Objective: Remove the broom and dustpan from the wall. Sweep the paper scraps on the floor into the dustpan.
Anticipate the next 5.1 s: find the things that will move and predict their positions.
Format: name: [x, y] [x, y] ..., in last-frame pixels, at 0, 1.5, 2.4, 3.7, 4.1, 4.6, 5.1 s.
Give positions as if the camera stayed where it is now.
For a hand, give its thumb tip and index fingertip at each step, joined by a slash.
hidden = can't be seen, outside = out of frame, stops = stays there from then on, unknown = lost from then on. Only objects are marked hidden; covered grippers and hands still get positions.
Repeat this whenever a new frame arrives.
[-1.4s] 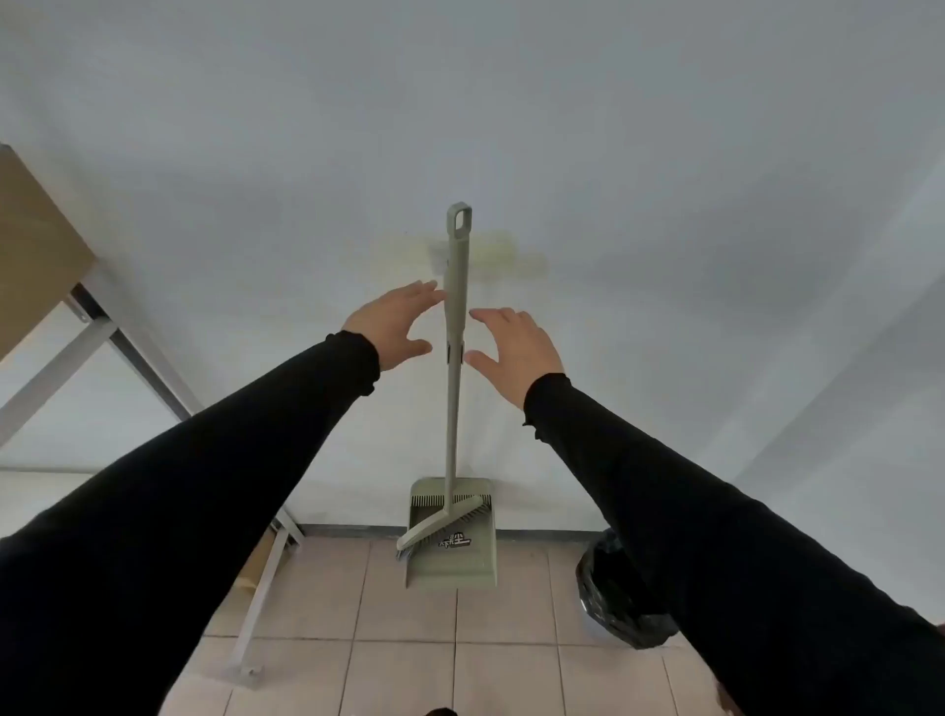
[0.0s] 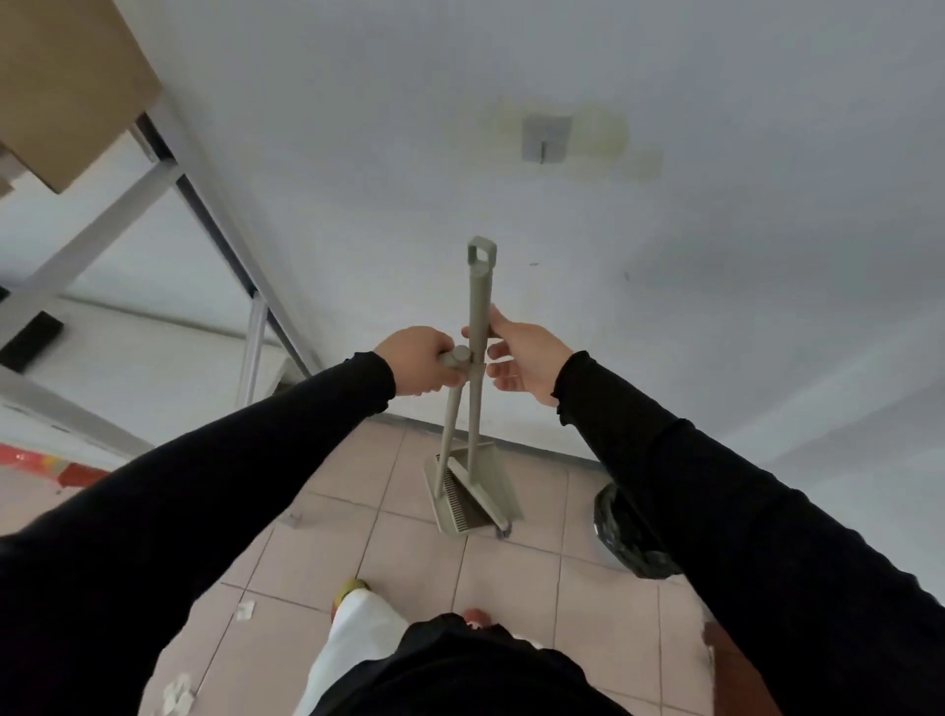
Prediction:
grey-green broom: [475, 396] outside outside outside outside outside outside
grey-green long-handled dustpan: [461, 480] outside outside outside outside outside outside
left hand: [458, 379]/[446, 381] outside outside outside outside outside unknown
right hand: [487, 302]/[466, 342] outside outside outside outside outside outside

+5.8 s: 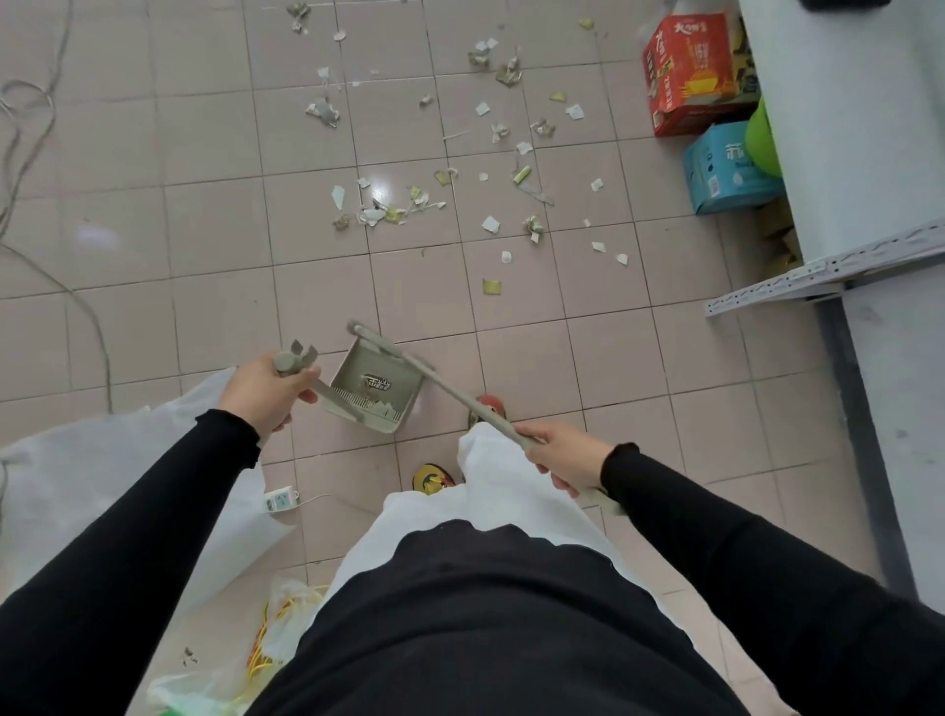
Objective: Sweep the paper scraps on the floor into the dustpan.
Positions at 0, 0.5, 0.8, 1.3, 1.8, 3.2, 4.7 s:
grey-green broom: [458, 394] [508, 318] [491, 295] [516, 337] [609, 256] [580, 240] [581, 196]
grey-green long-handled dustpan: [372, 387] [417, 330] [408, 349] [416, 334] [483, 279] [491, 166] [544, 121]
left hand: [314, 364]/[314, 374] [326, 329]/[327, 336] [342, 337]/[342, 348] [374, 313]/[373, 322] [446, 250]/[441, 253] [478, 138]/[473, 143] [530, 94]/[519, 102]
right hand: [535, 450]/[515, 428] [563, 375]/[548, 350] [531, 344]/[520, 338] [587, 396]/[566, 375] [639, 323]/[624, 306] [569, 311]/[580, 298] [581, 256]/[586, 252]

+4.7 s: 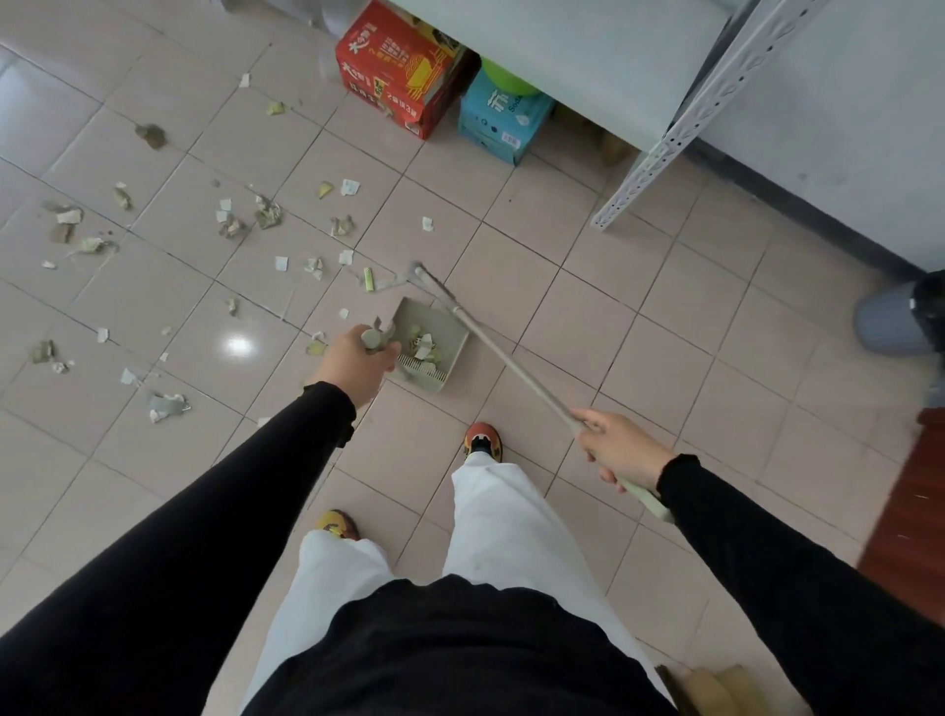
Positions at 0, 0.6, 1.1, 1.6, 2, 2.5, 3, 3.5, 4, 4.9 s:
grey-green broom: [517, 371] [347, 501] [289, 582] [188, 682] [163, 671] [115, 707] outside outside outside outside
grey-green long-handled dustpan: [422, 345] [180, 520] [36, 666] outside outside outside outside outside outside outside
left hand: [392, 343]/[385, 350] [82, 574]/[87, 567] outside outside outside outside outside outside outside outside
right hand: [580, 433]/[567, 408] [370, 589]/[381, 583] [303, 684]/[327, 661] outside outside/[204, 714] outside outside outside outside outside

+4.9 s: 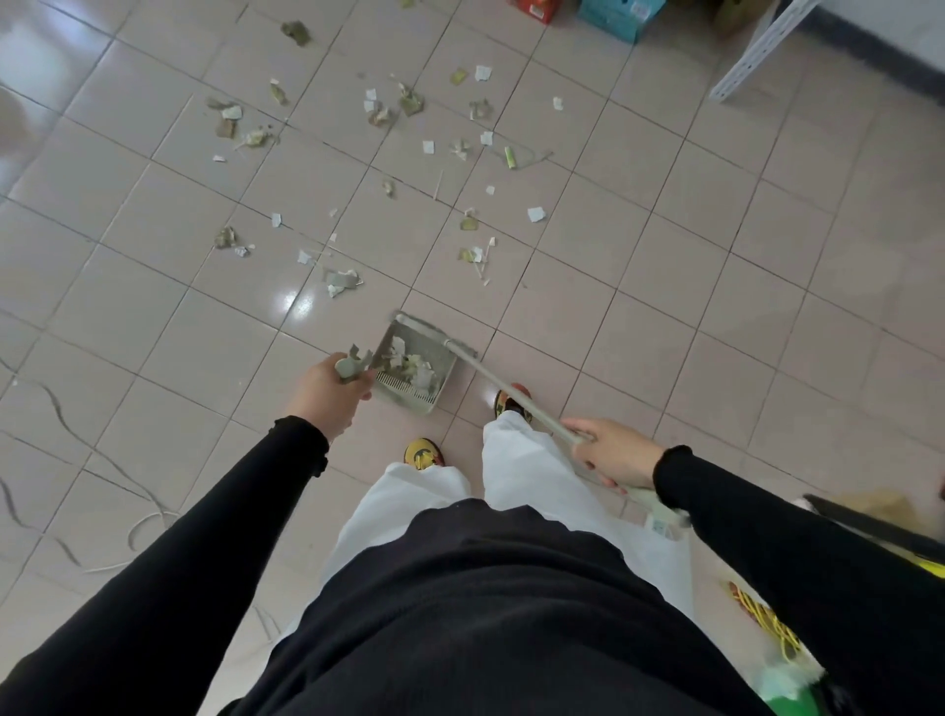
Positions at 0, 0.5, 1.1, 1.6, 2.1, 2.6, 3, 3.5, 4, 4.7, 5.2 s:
grey-green broom: [509, 391] [587, 291] [621, 259] [638, 268] [604, 309] [591, 276] [606, 291] [612, 300] [600, 169] [583, 228] [556, 253]
grey-green long-handled dustpan: [411, 366] [457, 316] [526, 265] [539, 267] [526, 278] [519, 278] [513, 276] [512, 269] [514, 222] [518, 218] [450, 261]
left hand: [368, 371]/[367, 376] [420, 317]/[416, 327] [490, 256]/[484, 263] [504, 260]/[496, 269] [492, 265]/[485, 277] [481, 272]/[475, 282] [478, 278]/[473, 287] [471, 277]/[466, 284] [478, 198]/[473, 208] [493, 197]/[477, 212] [403, 306]/[405, 299]
right hand: [582, 448]/[550, 423] [626, 351]/[615, 329] [646, 307]/[636, 303] [679, 321]/[660, 307] [677, 346]/[648, 337] [641, 314]/[622, 315] [676, 329]/[646, 318] [684, 338]/[654, 320] [620, 204]/[613, 206] [631, 255]/[609, 257] [623, 284]/[603, 270]

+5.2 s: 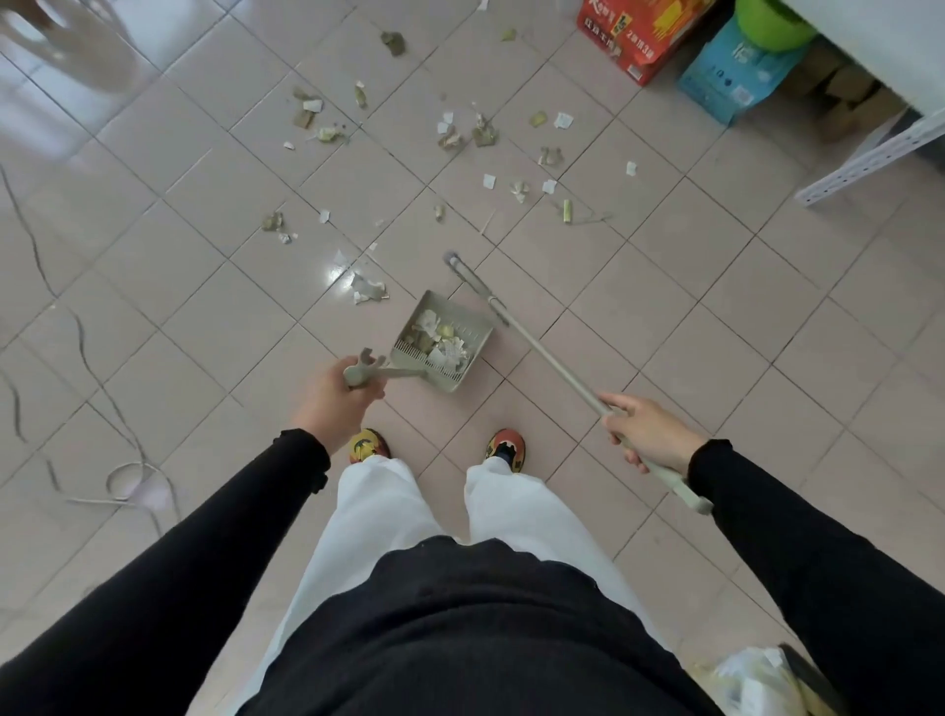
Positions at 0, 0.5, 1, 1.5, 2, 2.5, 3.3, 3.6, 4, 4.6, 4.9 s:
grey-green broom: [552, 362] [401, 300] [331, 258] [331, 352] [304, 301] [285, 291] [251, 345] [252, 377] [308, 335] [509, 297] [627, 245]
grey-green long-handled dustpan: [439, 344] [264, 358] [220, 336] [218, 328] [201, 341] [164, 395] [166, 374] [172, 368] [194, 339] [351, 261] [465, 215]
left hand: [376, 380]/[382, 371] [196, 367]/[204, 362] [168, 321]/[174, 328] [172, 315]/[178, 323] [118, 368]/[125, 364] [72, 419]/[79, 415] [89, 373]/[88, 376] [95, 369]/[100, 369] [128, 341]/[131, 341] [287, 251]/[292, 253] [413, 205]/[417, 207]
right hand: [610, 419]/[598, 392] [430, 364]/[434, 341] [351, 298]/[350, 299] [392, 405]/[382, 379] [357, 358]/[360, 333] [325, 340]/[325, 337] [310, 391]/[303, 392] [325, 415]/[309, 417] [352, 385]/[355, 396] [521, 365]/[519, 375] [635, 312]/[635, 295]

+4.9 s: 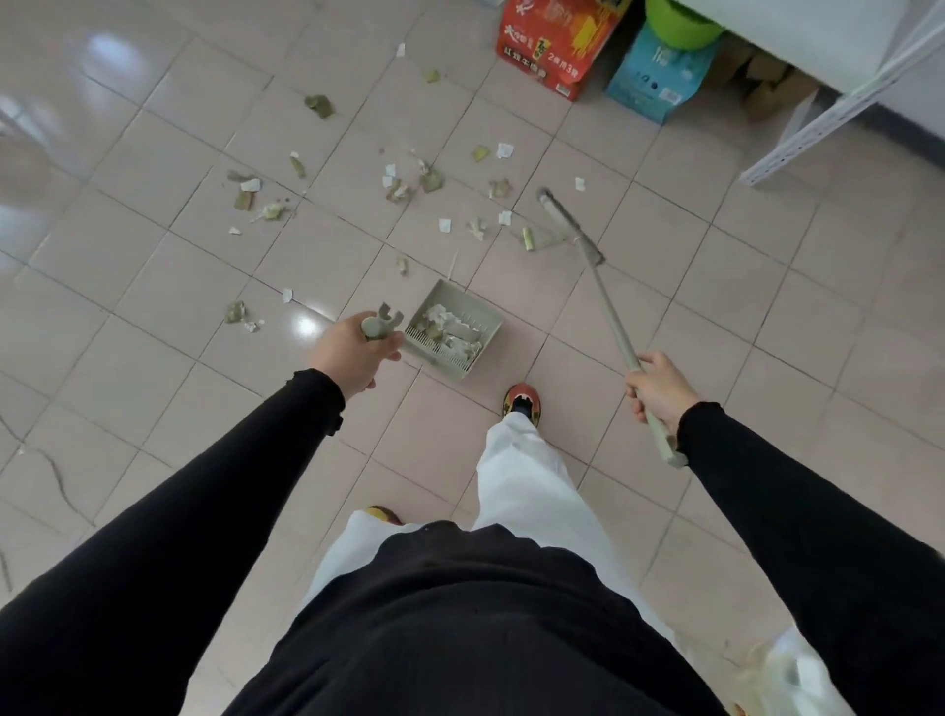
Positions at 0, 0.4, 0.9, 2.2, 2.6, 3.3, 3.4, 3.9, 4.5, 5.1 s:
grey-green broom: [611, 314] [689, 197] [655, 265] [561, 272] [443, 293] [379, 294] [373, 303] [287, 261] [138, 311] [57, 414]
grey-green long-handled dustpan: [449, 329] [562, 248] [583, 234] [429, 290] [331, 283] [292, 270] [291, 270] [200, 270] outside outside
left hand: [395, 333]/[398, 332] [517, 253]/[517, 254] [555, 223]/[548, 230] [354, 296]/[355, 295] [274, 259]/[276, 264] [250, 256]/[253, 265] [247, 259]/[249, 266] [103, 299]/[114, 294] outside outside
right hand: [634, 382]/[630, 361] [709, 238]/[697, 229] [708, 307]/[683, 300] [598, 325]/[581, 318] [450, 337]/[451, 338] [417, 341]/[408, 338] [422, 347]/[412, 347] [349, 320]/[344, 308] [166, 364]/[182, 350] [90, 463]/[115, 438]

